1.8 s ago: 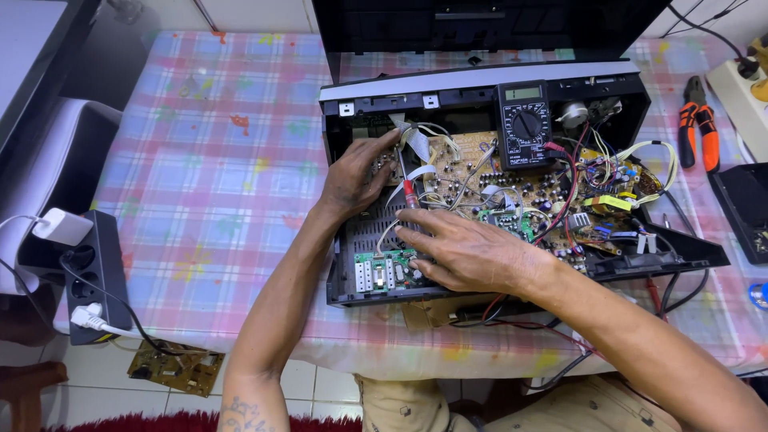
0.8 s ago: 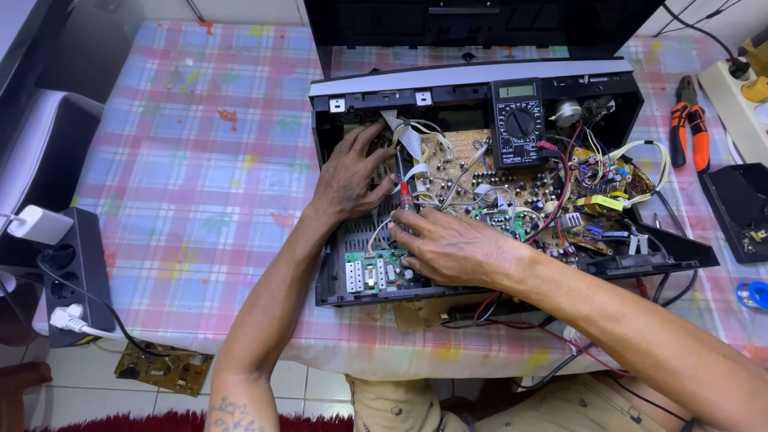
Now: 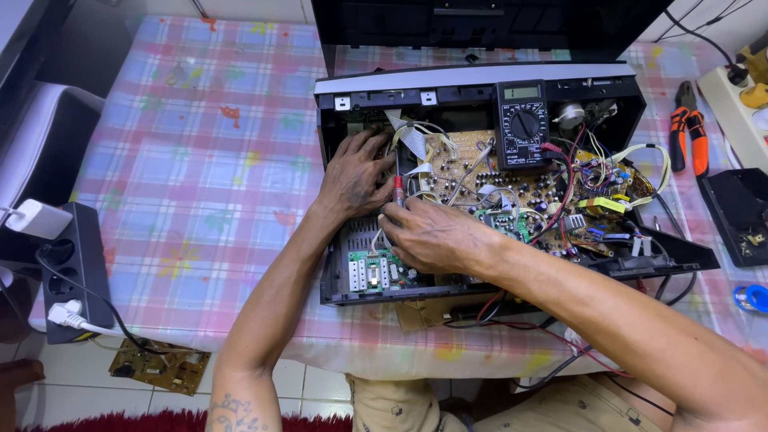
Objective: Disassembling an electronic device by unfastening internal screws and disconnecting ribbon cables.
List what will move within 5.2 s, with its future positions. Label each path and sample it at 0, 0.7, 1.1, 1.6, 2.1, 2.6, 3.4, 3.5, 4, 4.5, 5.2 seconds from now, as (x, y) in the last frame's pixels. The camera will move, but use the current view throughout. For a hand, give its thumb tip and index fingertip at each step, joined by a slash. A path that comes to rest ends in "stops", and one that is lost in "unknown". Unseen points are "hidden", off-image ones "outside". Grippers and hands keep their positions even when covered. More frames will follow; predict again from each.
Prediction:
screwdriver with clear handle and red collar: (398, 186) (399, 185) (400, 188) (402, 193) (404, 193) (400, 200) (396, 201) (397, 202) (396, 202) (394, 199) (400, 189)
left hand: (395, 178)/(394, 158) (394, 177)/(399, 158) (397, 177)/(399, 165) (394, 174)/(398, 166) (394, 164)/(392, 162) (390, 161)/(388, 148) (381, 158)/(393, 152) (381, 157)/(394, 153) (384, 158)/(393, 157) (385, 158)/(394, 151) (390, 162)/(395, 155)
right hand: (393, 248)/(387, 222) (393, 247)/(387, 222) (400, 251)/(392, 228) (401, 259)/(389, 233) (409, 264)/(389, 234) (405, 275)/(393, 249) (404, 278)/(391, 250) (404, 276)/(390, 249) (399, 278)/(384, 246) (393, 277)/(391, 251) (399, 259)/(396, 236)

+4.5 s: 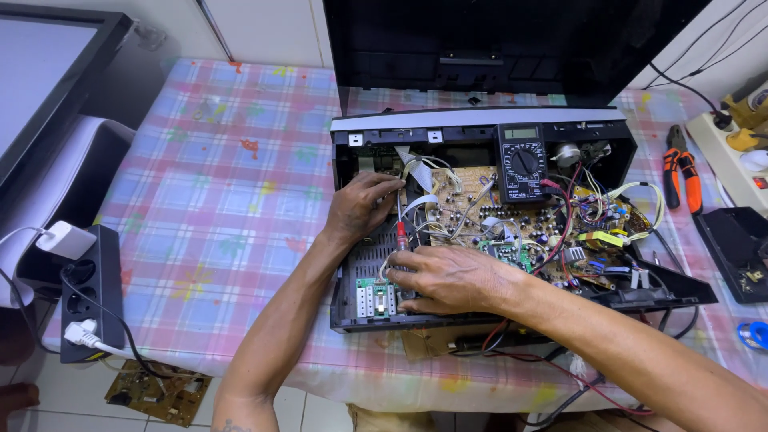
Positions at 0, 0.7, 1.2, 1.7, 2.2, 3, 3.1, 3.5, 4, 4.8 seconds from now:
screwdriver with clear handle and red collar: (401, 229) (406, 220) (408, 218) (409, 221) (413, 214) (410, 207) (420, 198) (416, 170) (419, 168) (424, 167)
left hand: (392, 191)/(401, 185) (398, 195)/(402, 188) (399, 199)/(405, 195) (390, 192)/(399, 172) (376, 186)/(400, 165) (387, 191)/(400, 183) (386, 194)/(396, 182) (383, 238)/(384, 237) (374, 231)/(380, 222) (380, 233)/(374, 234)
right hand: (399, 304)/(397, 279) (404, 287)/(401, 265) (405, 282)/(404, 263) (409, 286)/(406, 266) (418, 284)/(397, 254) (441, 242)/(417, 224) (453, 226)/(432, 200) (423, 145)/(426, 107) (416, 165)/(420, 125) (422, 164)/(427, 123)

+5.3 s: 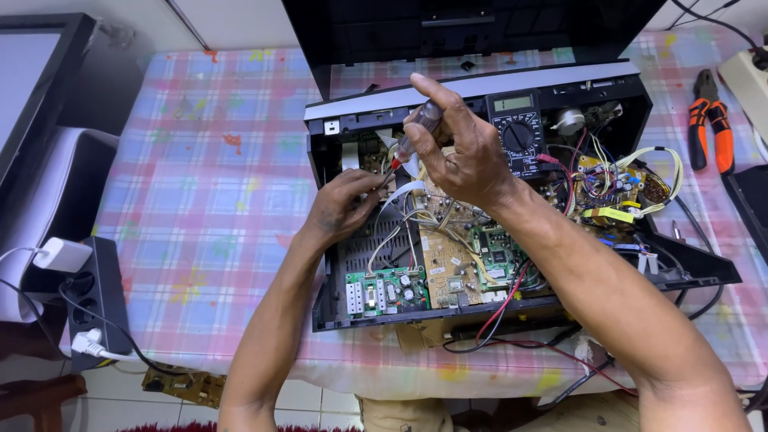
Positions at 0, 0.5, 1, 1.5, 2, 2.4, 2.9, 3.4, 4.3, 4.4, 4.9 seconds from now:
left hand: (381, 192)/(386, 176) (383, 193)/(392, 171) (384, 191)/(392, 173) (386, 189)/(395, 175) (384, 198)/(397, 183) (383, 198)/(398, 183) (381, 197)/(395, 182) (382, 194)/(396, 177) (345, 233)/(352, 226) (350, 237)/(355, 229) (360, 228)/(348, 228)
right hand: (412, 130)/(417, 81) (413, 127)/(419, 76) (415, 127)/(418, 75) (386, 148)/(378, 94) (384, 150)/(376, 100) (388, 147)/(381, 101) (381, 151)/(369, 111) (388, 141)/(375, 95) (389, 145)/(383, 95) (387, 146)/(384, 101) (388, 143)/(376, 101)

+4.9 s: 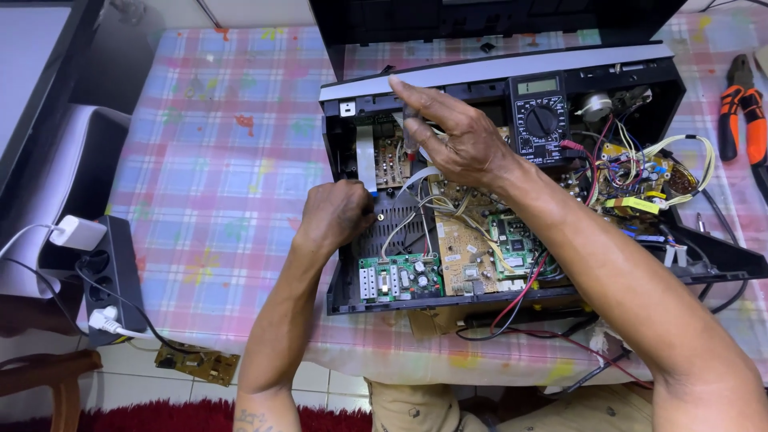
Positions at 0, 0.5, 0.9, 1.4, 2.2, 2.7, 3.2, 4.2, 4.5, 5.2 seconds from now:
screwdriver with clear handle and red collar: (410, 139) (416, 145) (415, 144) (416, 139) (413, 132) (417, 122) (410, 126) (414, 128) (413, 132) (445, 124)
white ribbon cable with blue tip: (366, 157) (366, 157) (362, 142) (361, 122) (361, 133) (366, 140) stops
left hand: (372, 215)/(360, 214) (373, 218)/(365, 214) (356, 184)/(351, 178) (354, 153)/(350, 150) (361, 150)/(368, 143) (378, 163)/(358, 164) (385, 170)/(363, 172) (383, 165)/(365, 167) (378, 165)/(367, 164) (393, 159)/(386, 158)
right hand: (406, 126)/(396, 81) (405, 125)/(395, 87) (405, 130)/(405, 77) (409, 130)/(407, 70) (402, 142)/(398, 82) (412, 120)/(428, 66) (416, 115)/(440, 57) (422, 116)/(442, 54) (425, 123)/(456, 64) (455, 120)/(492, 63)

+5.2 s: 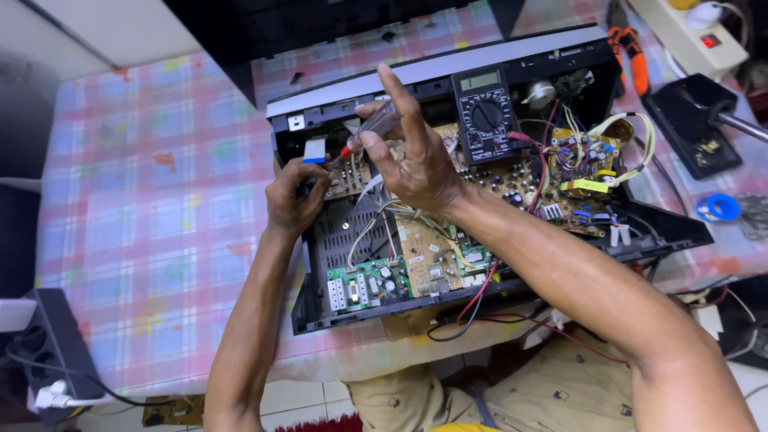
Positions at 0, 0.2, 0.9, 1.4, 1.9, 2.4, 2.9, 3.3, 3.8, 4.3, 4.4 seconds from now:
screwdriver with clear handle and red collar: (355, 143) (361, 136) (367, 114) (373, 114) (375, 120) (359, 136) (351, 146) (351, 145) (349, 154) stops
left hand: (330, 175)/(321, 176) (335, 169)/(327, 170) (350, 167)/(345, 160) (348, 171)/(347, 157) (351, 174)/(346, 163) (346, 179)/(341, 177) (342, 179)/(340, 175) (341, 181)/(338, 178) (339, 187)/(338, 171) (328, 186)/(333, 172) (333, 181)/(338, 163)
right hand: (368, 136)/(386, 76) (371, 132)/(385, 73) (352, 114)/(356, 57) (360, 119)/(365, 66) (362, 120)/(373, 64) (350, 144)/(342, 100) (344, 151)/(329, 112) (340, 155)/(329, 111) (332, 157)/(313, 123) (328, 151)/(307, 121) (324, 167)/(306, 131)

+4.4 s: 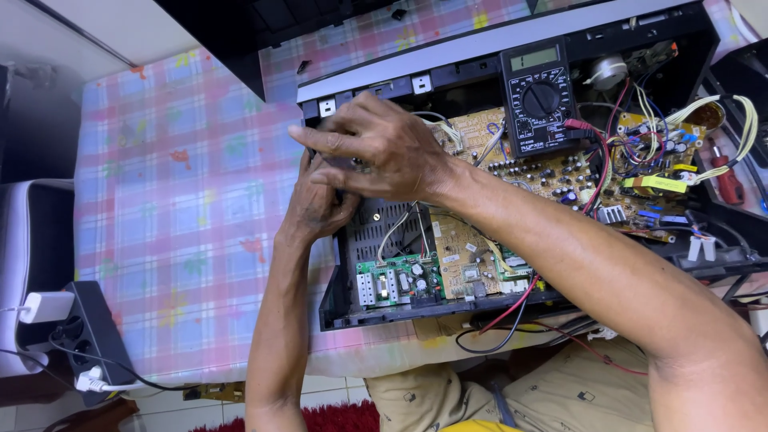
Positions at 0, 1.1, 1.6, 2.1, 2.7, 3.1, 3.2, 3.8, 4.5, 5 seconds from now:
screwdriver with clear handle and red collar: (340, 161) (343, 159) (346, 158) (342, 160) (342, 161) (344, 158) (343, 159) (394, 109) (381, 118) (388, 108)
left hand: (349, 180)/(355, 159) (350, 184)/(355, 166) (346, 185)/(352, 171) (350, 187)/(354, 168) (354, 189)/(352, 178) (352, 188)/(346, 180) (355, 188)/(346, 183) (377, 224)/(376, 212) (375, 217)/(377, 218) (365, 179)/(371, 164)
right hand: (315, 178)/(292, 137) (321, 157)/(294, 124) (322, 162)/(294, 125) (321, 158)/(295, 122) (325, 161)/(298, 124) (322, 165)/(304, 125) (324, 165)/(300, 124) (366, 100)/(360, 61) (364, 121)/(344, 79) (368, 114)/(368, 85)

